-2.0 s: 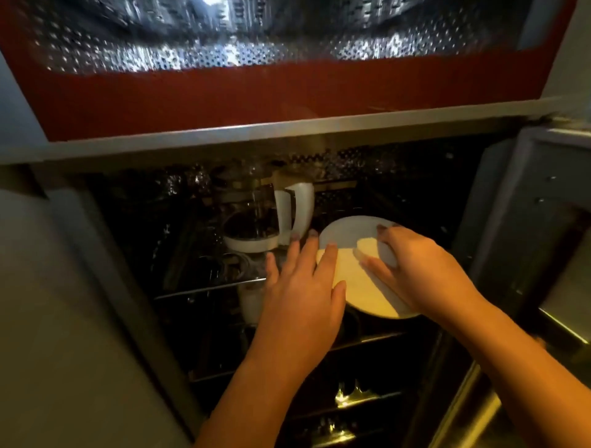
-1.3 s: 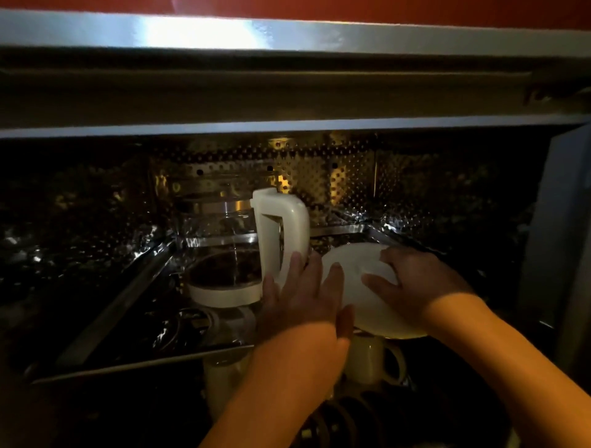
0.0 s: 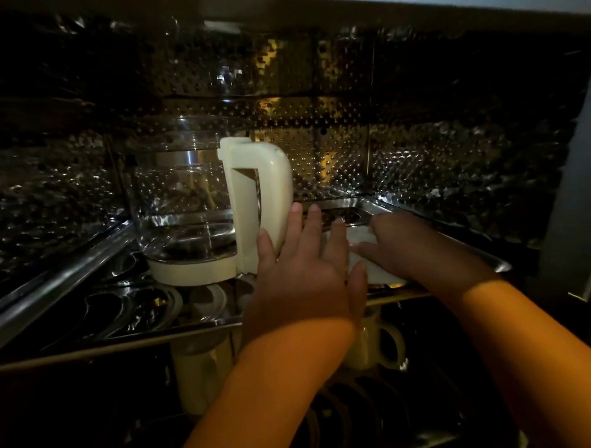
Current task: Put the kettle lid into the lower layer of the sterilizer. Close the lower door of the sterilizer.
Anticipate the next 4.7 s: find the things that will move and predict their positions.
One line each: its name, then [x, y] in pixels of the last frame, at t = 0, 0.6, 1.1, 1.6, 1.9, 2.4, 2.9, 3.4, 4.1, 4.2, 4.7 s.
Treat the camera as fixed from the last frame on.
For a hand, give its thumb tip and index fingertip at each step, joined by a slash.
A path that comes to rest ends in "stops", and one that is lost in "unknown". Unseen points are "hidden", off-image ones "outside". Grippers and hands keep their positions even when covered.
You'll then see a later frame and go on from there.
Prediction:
left hand: [357, 258]/[330, 233] [343, 270]/[323, 244] [409, 226]/[351, 187] unknown
right hand: [346, 240]/[363, 234] [349, 241]/[348, 202] [427, 312]/[421, 231] unknown

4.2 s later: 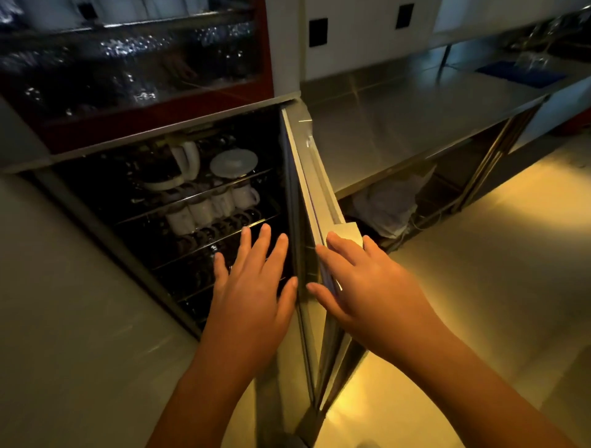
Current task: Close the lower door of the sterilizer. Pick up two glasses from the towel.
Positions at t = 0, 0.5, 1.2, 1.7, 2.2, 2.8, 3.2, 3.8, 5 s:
steel-framed glass sterilizer door: [317, 263] [269, 252] [232, 240] [208, 209] [202, 196] [205, 177] [190, 181] stops
left hand: [299, 266]/[286, 228] [221, 248]/[202, 202] [174, 251]/[154, 223] [172, 246]/[134, 209] [157, 208]/[124, 177] [152, 198]/[118, 168] [156, 192]/[135, 167] [230, 183]/[221, 155] [551, 151]/[554, 123]
right hand: [302, 281]/[305, 229] [237, 298]/[250, 271] [195, 286]/[165, 238] [160, 240]/[138, 195] [159, 219]/[137, 182] [159, 205]/[141, 177] [157, 197]/[145, 168] [232, 187]/[233, 155] [553, 166]/[567, 143]

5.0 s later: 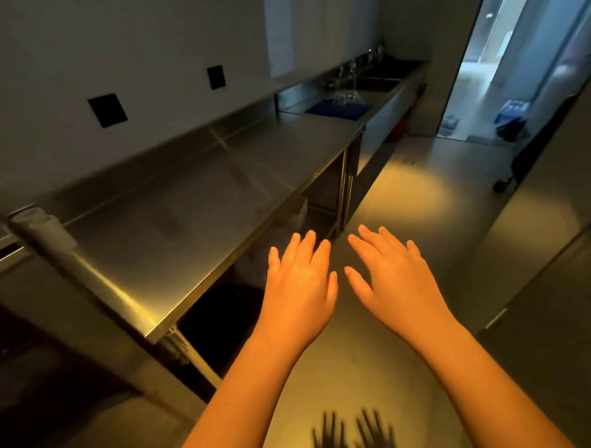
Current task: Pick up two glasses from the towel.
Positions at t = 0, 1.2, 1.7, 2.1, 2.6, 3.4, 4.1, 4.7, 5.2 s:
left hand: [335, 263]/[328, 224] [359, 132]/[361, 115] [403, 103]/[403, 90] [398, 92]/[397, 81] [382, 90]/[380, 81] [378, 78]/[372, 69] [348, 94]/[340, 86] [341, 101]/[329, 95] [343, 104]/[329, 101]
right hand: [347, 272]/[352, 237] [364, 130]/[369, 115] [402, 114]/[408, 109] [398, 102]/[403, 99] [384, 92]/[387, 83] [382, 89]/[379, 80] [350, 91]/[344, 83] [343, 103]/[331, 95] [345, 106]/[334, 97]

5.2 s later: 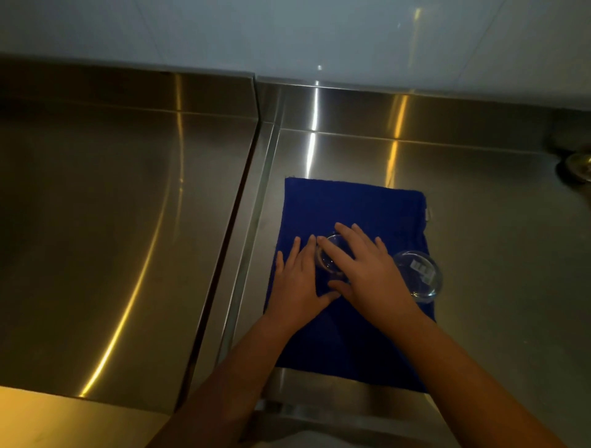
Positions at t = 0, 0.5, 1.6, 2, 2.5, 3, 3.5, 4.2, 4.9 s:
tall clear glass: [332, 256] [334, 263] [294, 274] [307, 264] [335, 263] [338, 268] [254, 243] [147, 260] [147, 249]
left hand: [344, 285]/[316, 232] [347, 289]/[320, 240] [308, 296]/[281, 234] [318, 292]/[295, 229] [329, 293]/[307, 234] [340, 291]/[327, 243] [199, 241]/[245, 250] [125, 255]/[171, 268] [123, 290]/[166, 287]
right hand: [336, 294]/[326, 242] [337, 296]/[324, 243] [294, 301]/[294, 246] [292, 290]/[307, 235] [317, 291]/[349, 231] [317, 295]/[350, 239] [239, 277]/[270, 213] [138, 292]/[174, 226] [135, 276]/[177, 220]

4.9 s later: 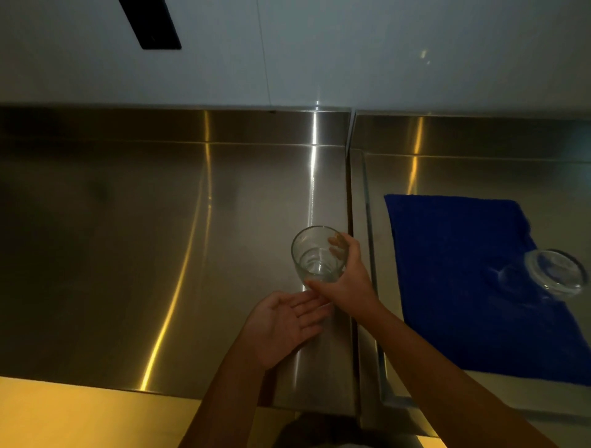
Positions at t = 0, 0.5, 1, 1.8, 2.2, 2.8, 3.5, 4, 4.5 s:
short clear glass with sticker: [545, 275] [545, 275] [545, 275] [525, 269] [495, 267] [503, 277] [494, 276] [492, 282] [487, 280]
left hand: [296, 296]/[323, 294] [411, 289]/[431, 289] [510, 267]/[516, 259] [487, 267]/[501, 276] [462, 257]/[483, 286] [466, 259]/[483, 284] [450, 247]/[475, 266] [445, 256]/[465, 272] [449, 260]/[458, 270]
right hand: [303, 282]/[331, 231] [410, 282]/[430, 239] [533, 293]/[560, 248] [515, 285]/[519, 244] [493, 281]/[512, 245] [497, 293]/[518, 241] [480, 292]/[515, 249] [489, 304]/[511, 260] [482, 302]/[502, 257]

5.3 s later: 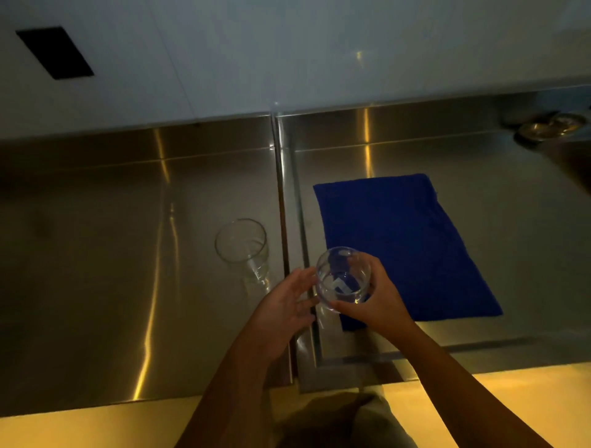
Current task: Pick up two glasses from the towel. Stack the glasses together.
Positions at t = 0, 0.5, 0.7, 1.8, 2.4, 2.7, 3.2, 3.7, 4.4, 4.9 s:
short clear glass with sticker: [344, 277] [315, 308] [293, 321] [129, 316] [155, 301] [162, 298] [163, 300] [164, 311] stops
left hand: [301, 275]/[320, 271] [269, 304]/[293, 296] [248, 327]/[274, 311] [100, 303]/[140, 302] [117, 286]/[156, 288] [120, 290]/[160, 289] [114, 293]/[152, 288] [101, 282]/[140, 272] [173, 240]/[208, 240] [194, 231]/[222, 239]
right hand: [327, 303]/[347, 255] [301, 332]/[316, 272] [281, 346]/[291, 287] [135, 341]/[162, 284] [157, 324]/[183, 275] [160, 324]/[190, 272] [166, 331]/[197, 272] [165, 324]/[194, 266] [235, 269]/[268, 219] [233, 267]/[258, 218]

